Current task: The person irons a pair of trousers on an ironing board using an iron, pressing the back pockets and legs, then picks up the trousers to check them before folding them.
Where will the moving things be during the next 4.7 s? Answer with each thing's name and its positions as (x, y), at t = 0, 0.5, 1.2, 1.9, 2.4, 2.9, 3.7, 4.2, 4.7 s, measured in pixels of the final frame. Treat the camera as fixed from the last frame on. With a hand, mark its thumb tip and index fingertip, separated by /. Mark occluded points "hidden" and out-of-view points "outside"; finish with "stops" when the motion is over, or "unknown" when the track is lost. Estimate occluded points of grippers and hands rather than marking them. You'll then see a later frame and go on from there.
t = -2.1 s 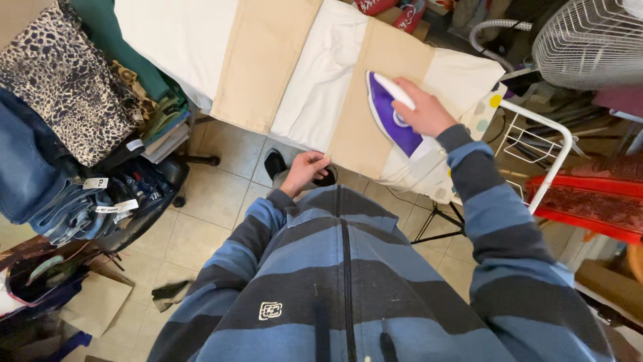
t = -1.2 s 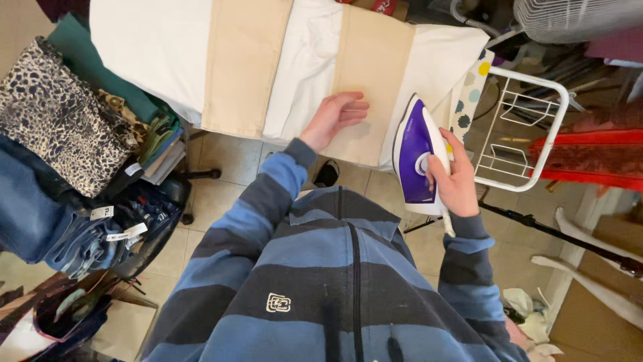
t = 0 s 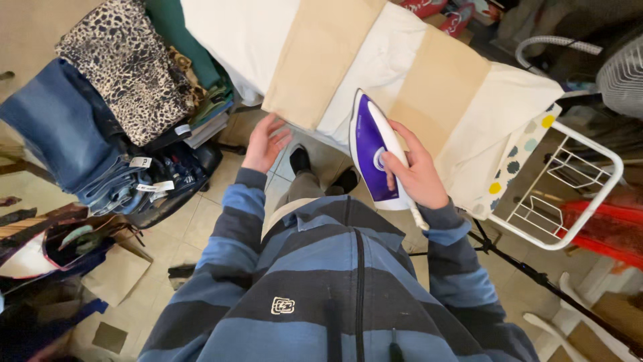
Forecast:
purple and white iron: (379, 153) (305, 108) (306, 102) (311, 90) (330, 25) (334, 29) (311, 93) (352, 11) (321, 54)
right hand: (385, 154)/(391, 120) (299, 99)/(301, 77) (293, 97)/(289, 83) (298, 87)/(289, 73) (321, 4)/outside (322, 10)/outside (296, 88)/(285, 74) outside (317, 36)/(314, 17)

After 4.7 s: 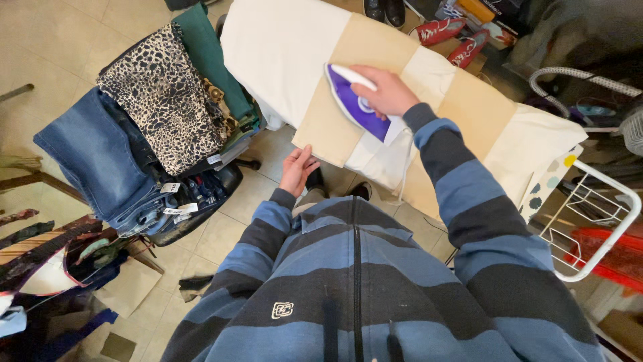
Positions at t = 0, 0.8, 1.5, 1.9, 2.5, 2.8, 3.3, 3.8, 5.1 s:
purple and white iron: (359, 102) (389, 56) (375, 98) (354, 125) (350, 129) (347, 128) (348, 130) (352, 132) (359, 87)
left hand: (310, 148)/(312, 150) (310, 147)/(311, 150) (310, 145)/(309, 151) (296, 139)/(298, 142) (300, 141)/(295, 131) (300, 138)/(295, 128) (312, 136)/(307, 131) (305, 134)/(306, 140) (302, 137)/(305, 142)
right hand: (357, 87)/(353, 66) (391, 29)/(399, 12) (372, 77)/(377, 60) (345, 113)/(342, 95) (342, 117)/(340, 98) (341, 116)/(342, 97) (341, 117)/(342, 98) (344, 117)/(345, 98) (354, 70)/(355, 51)

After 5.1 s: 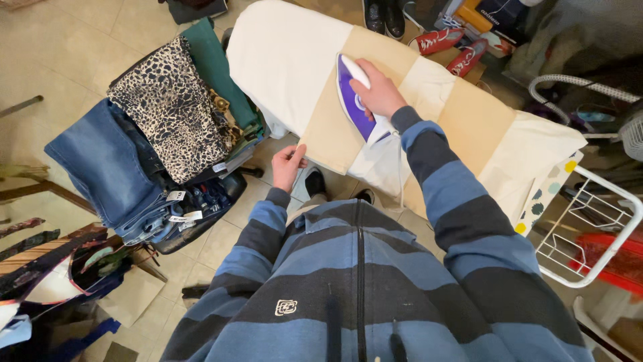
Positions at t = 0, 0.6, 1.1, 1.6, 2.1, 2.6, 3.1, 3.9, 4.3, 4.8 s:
purple and white iron: (359, 98) (351, 162) (348, 142) (348, 143) (379, 85) (366, 90) (354, 126) (360, 155) (367, 107) (393, 81)
left hand: (304, 146)/(306, 151) (303, 148)/(304, 148) (313, 150)/(308, 151) (315, 151)/(313, 154) (315, 154)/(315, 156) (314, 154)/(313, 153) (306, 150)/(298, 147) (313, 152)/(312, 162) (312, 151)/(308, 163) (310, 151)/(303, 166)
right hand: (353, 82)/(354, 63) (339, 154)/(332, 140) (342, 133)/(337, 114) (341, 132)/(336, 116) (381, 55)/(388, 46) (362, 70)/(362, 54) (347, 112)/(344, 95) (348, 140)/(342, 125) (362, 90)/(361, 73) (397, 54)/(401, 39)

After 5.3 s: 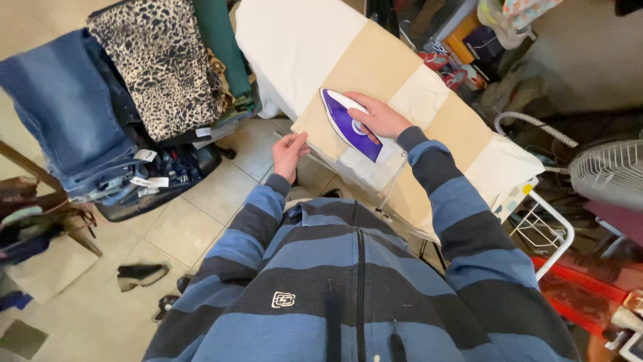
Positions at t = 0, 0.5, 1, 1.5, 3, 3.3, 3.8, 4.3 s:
purple and white iron: (353, 125) (347, 145) (347, 141) (349, 121) (352, 114) (347, 134) (353, 120) (389, 65)
right hand: (351, 111)/(344, 97) (342, 133)/(334, 117) (344, 131)/(336, 117) (347, 111)/(340, 99) (348, 104)/(341, 92) (340, 122)/(331, 112) (349, 110)/(340, 99) (394, 43)/(400, 30)

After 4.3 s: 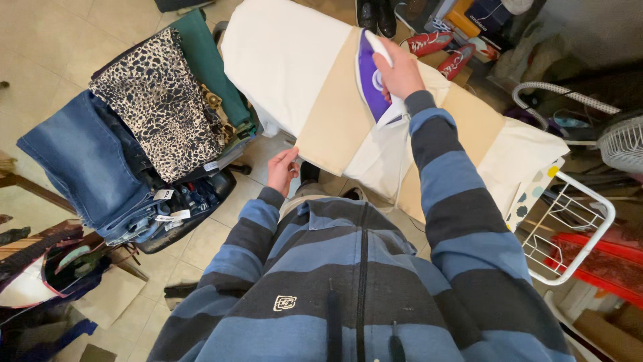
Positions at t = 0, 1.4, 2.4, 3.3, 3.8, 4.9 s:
purple and white iron: (377, 76) (353, 147) (379, 77) (388, 91) (356, 136) (392, 70)
right hand: (378, 55)/(383, 38) (349, 137)/(347, 128) (382, 50)/(381, 61) (395, 66)/(393, 77) (346, 128)/(354, 134) (393, 47)/(393, 55)

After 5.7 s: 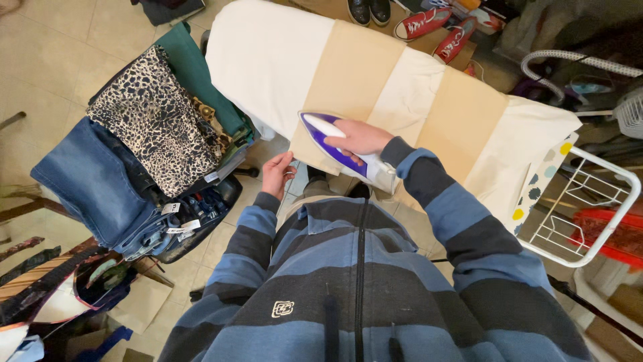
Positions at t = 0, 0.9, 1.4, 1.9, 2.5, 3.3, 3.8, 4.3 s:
purple and white iron: (342, 144) (346, 99) (380, 82) (358, 166) (484, 241) (591, 267) (599, 243) (597, 231)
left hand: (291, 152)/(294, 152) (290, 154)/(293, 153) (291, 153)/(295, 151) (292, 151)/(296, 153) (331, 175)/(336, 188) (400, 202)/(397, 200) stops
right hand: (325, 139)/(337, 142) (337, 90)/(345, 94) (377, 63)/(378, 66) (351, 169)/(361, 174) (484, 262)/(488, 266) (610, 268)/(597, 267) (623, 239)/(607, 239) (623, 222)/(607, 225)

